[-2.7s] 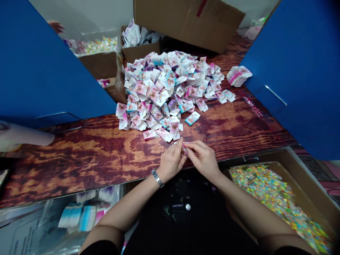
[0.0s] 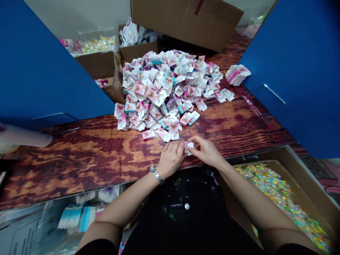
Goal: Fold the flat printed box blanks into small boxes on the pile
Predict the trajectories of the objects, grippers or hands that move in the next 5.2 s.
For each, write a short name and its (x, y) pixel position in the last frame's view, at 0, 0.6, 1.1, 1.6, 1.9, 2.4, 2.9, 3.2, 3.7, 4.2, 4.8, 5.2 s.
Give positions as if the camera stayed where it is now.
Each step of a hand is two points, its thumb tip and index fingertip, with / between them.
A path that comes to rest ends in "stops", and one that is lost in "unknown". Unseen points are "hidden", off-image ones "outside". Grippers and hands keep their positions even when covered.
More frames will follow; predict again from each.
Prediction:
small pink and white printed box: (189, 146) (184, 144) (183, 148) (181, 148) (180, 150) (178, 142) (176, 132) stops
left hand: (185, 154)/(185, 142) (185, 153)/(181, 140) (185, 155)/(183, 143) (185, 153)/(180, 135) (183, 154)/(179, 136) (185, 144)/(184, 125) (186, 156)/(186, 141) (181, 151)/(184, 140) (184, 152)/(181, 140) (187, 155)/(184, 144) (185, 153)/(182, 136) (182, 152)/(181, 135)
right hand: (190, 148)/(188, 144) (190, 147)/(190, 141) (188, 145)/(185, 141) (189, 149)/(183, 140) (186, 155)/(180, 144) (188, 152)/(192, 146) (186, 151)/(189, 145) (186, 152)/(187, 145) (188, 149)/(188, 142) (191, 145)/(187, 140) (188, 148)/(182, 141) (186, 154)/(182, 143)

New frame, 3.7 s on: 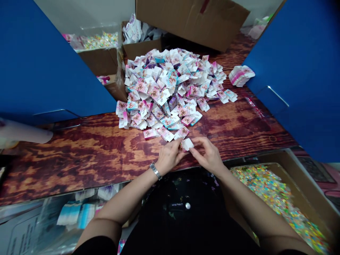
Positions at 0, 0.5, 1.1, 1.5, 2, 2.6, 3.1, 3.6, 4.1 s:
small pink and white printed box: (186, 145) (189, 146) (186, 147) (184, 149) (182, 128) (187, 112) (187, 112) hidden hidden
left hand: (186, 152)/(184, 140) (189, 155)/(186, 145) (187, 153)/(185, 136) (184, 152)/(183, 135) (176, 152)/(171, 136) (168, 148)/(167, 137) (174, 149)/(174, 142) (180, 146)/(185, 140) (181, 145)/(185, 146)
right hand: (191, 149)/(190, 142) (194, 145)/(190, 140) (191, 149)/(185, 141) (188, 154)/(184, 143) (190, 118)/(185, 115) (180, 138)/(175, 130) (182, 136)/(177, 129) (184, 132)/(179, 127) (180, 132)/(180, 124)

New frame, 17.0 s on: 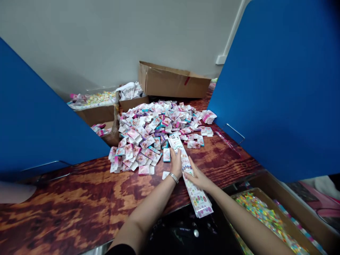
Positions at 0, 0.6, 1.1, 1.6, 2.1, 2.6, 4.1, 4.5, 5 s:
right hand: (184, 173)/(189, 156) (184, 166)/(183, 156) (187, 169)/(186, 158) (199, 175)/(196, 165) (199, 175)/(197, 166) (193, 174)/(190, 170) (201, 175)/(196, 171) (196, 181)/(193, 180) (193, 173)/(192, 182)

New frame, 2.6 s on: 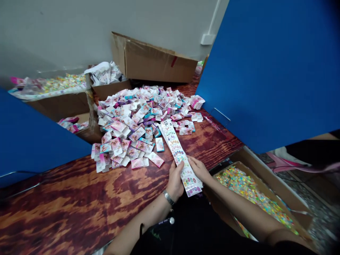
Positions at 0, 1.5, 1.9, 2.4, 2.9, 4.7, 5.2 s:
left hand: (186, 161)/(183, 157) (189, 164)/(184, 160) (193, 168)/(188, 165) (187, 164)/(189, 164) (189, 162)/(189, 162) (181, 155)/(169, 146) (181, 157)/(166, 148)
right hand: (189, 159)/(185, 155) (197, 158)/(191, 155) (192, 165)/(189, 164) (189, 158)/(188, 166) (189, 161)/(185, 161) (190, 144)/(193, 134) unknown

